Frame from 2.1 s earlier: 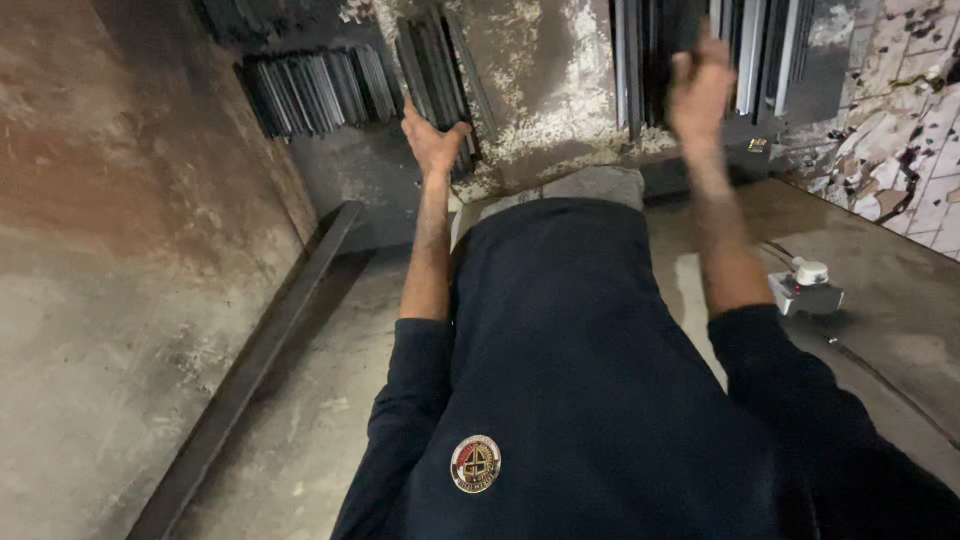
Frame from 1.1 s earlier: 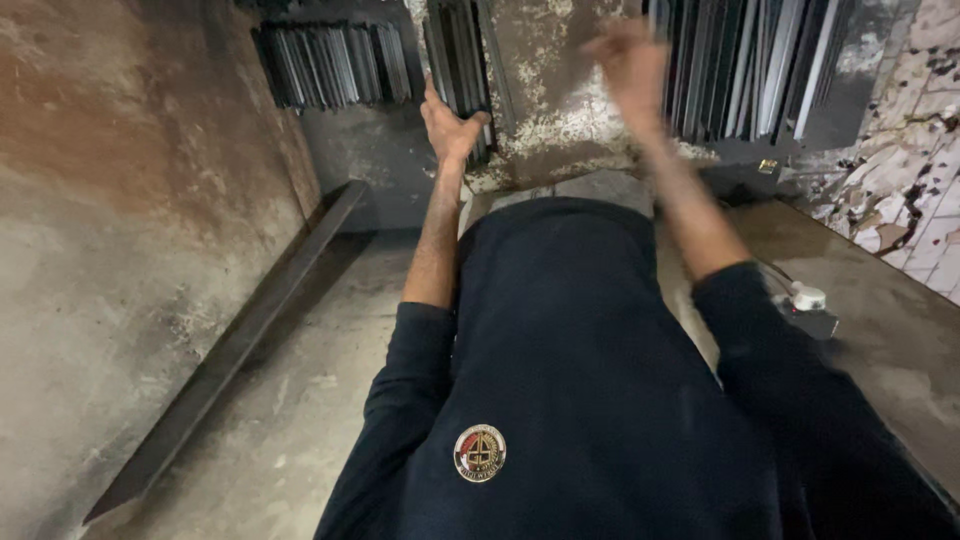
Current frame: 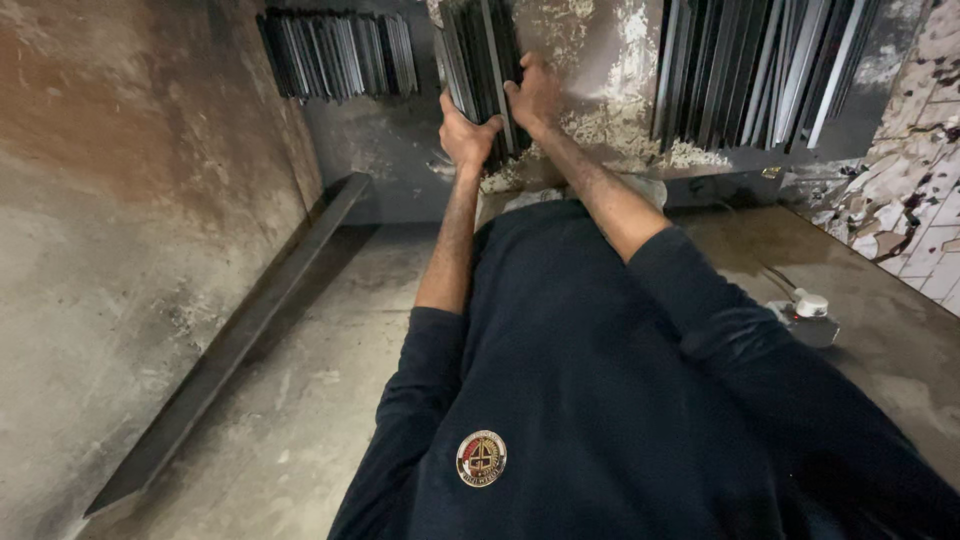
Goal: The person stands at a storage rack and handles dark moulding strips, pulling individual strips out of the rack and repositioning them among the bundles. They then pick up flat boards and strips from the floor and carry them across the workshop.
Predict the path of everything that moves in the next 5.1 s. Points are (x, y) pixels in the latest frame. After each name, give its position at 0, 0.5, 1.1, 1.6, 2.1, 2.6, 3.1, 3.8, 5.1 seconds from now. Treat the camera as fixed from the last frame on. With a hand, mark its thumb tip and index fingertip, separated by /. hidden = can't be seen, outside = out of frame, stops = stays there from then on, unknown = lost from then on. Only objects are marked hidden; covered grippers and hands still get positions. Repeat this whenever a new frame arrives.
bundle of dark moulding strips: (480, 72) (480, 76) (482, 77) (484, 72) (496, 77) (498, 83) stops
dark moulding strip: (498, 72) (622, 46) (744, 63) hidden hidden hidden hidden hidden hidden
left hand: (507, 104)/(443, 64) (509, 108)/(444, 67) (509, 105)/(444, 67) (512, 109)/(453, 71) (522, 109)/(460, 68) (521, 109)/(452, 63) (522, 107)/(457, 61) (524, 109)/(467, 68) (524, 106)/(459, 68)
right hand: (481, 49)/(510, 9) (606, 45)/(618, 31) (713, 32)/(767, 11) (492, 74)/(511, 44) (500, 74)/(527, 33) (735, 40)/(777, 17) (764, 31)/(795, 9) (504, 93)/(524, 50) (827, 16)/(866, 5)

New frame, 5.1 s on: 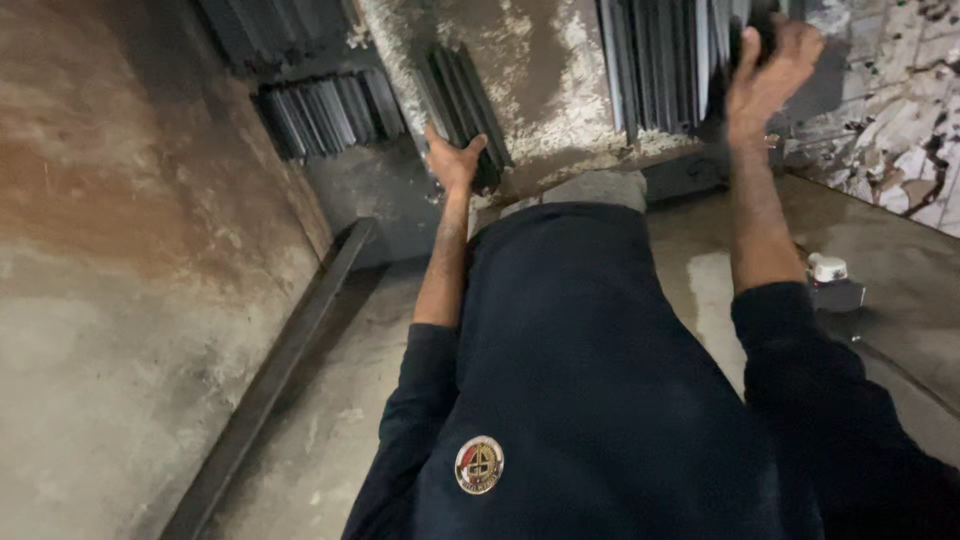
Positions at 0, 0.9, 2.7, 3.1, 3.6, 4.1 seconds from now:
left hand: (488, 124)/(422, 102) (482, 123)/(408, 103) (490, 125)/(409, 96) (486, 128)/(430, 104) (497, 123)/(465, 97) (508, 114)/(472, 95)
right hand: outside (481, 107)/(465, 40) outside/(651, 1) (451, 94)/(470, 63) (454, 107)/(474, 85) (468, 92)/(483, 81)

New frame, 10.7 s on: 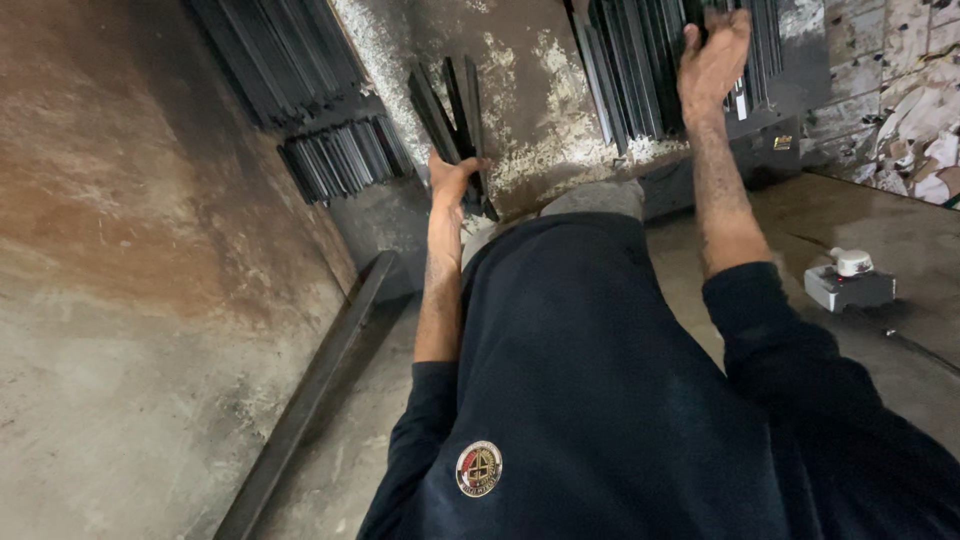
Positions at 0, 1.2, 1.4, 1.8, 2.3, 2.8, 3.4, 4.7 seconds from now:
bundle of dark moulding strips: (456, 132) (474, 129) (467, 130) (456, 135) (458, 137) (463, 134) (497, 126) (455, 143)
left hand: (490, 155)/(466, 133) (508, 152)/(493, 125) (501, 152)/(494, 134) (493, 154)/(477, 133) (491, 155)/(476, 131) (497, 151)/(486, 128) (530, 135)/(501, 104) (483, 136)/(469, 129)
right hand: outside (646, 25)/outside (649, 33)/(662, 6) (671, 20)/outside (647, 24)/outside (661, 20)/outside (488, 84)/(485, 76) outside

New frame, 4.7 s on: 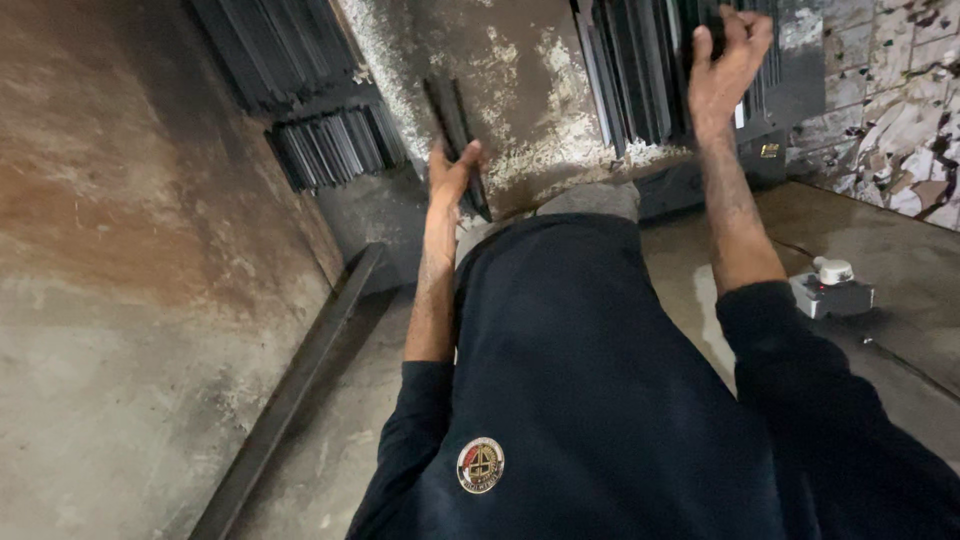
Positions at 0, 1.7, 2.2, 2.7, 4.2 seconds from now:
bundle of dark moulding strips: (454, 138) (452, 139) (451, 140) (475, 133) hidden
left hand: (484, 132)/(469, 124) (478, 133)/(475, 122) (477, 131)/(475, 120) (497, 128)/(499, 108) (501, 217)/(490, 204)

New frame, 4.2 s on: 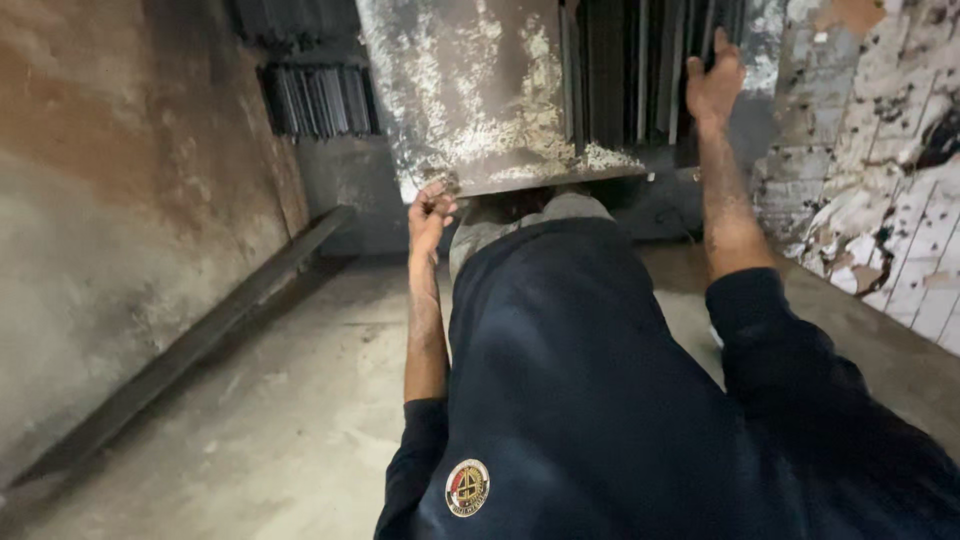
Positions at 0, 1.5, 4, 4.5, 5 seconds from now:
left hand: (452, 187)/(446, 174) (318, 213)/(317, 213) unknown
right hand: (683, 21)/outside (373, 156)/(373, 137) unknown

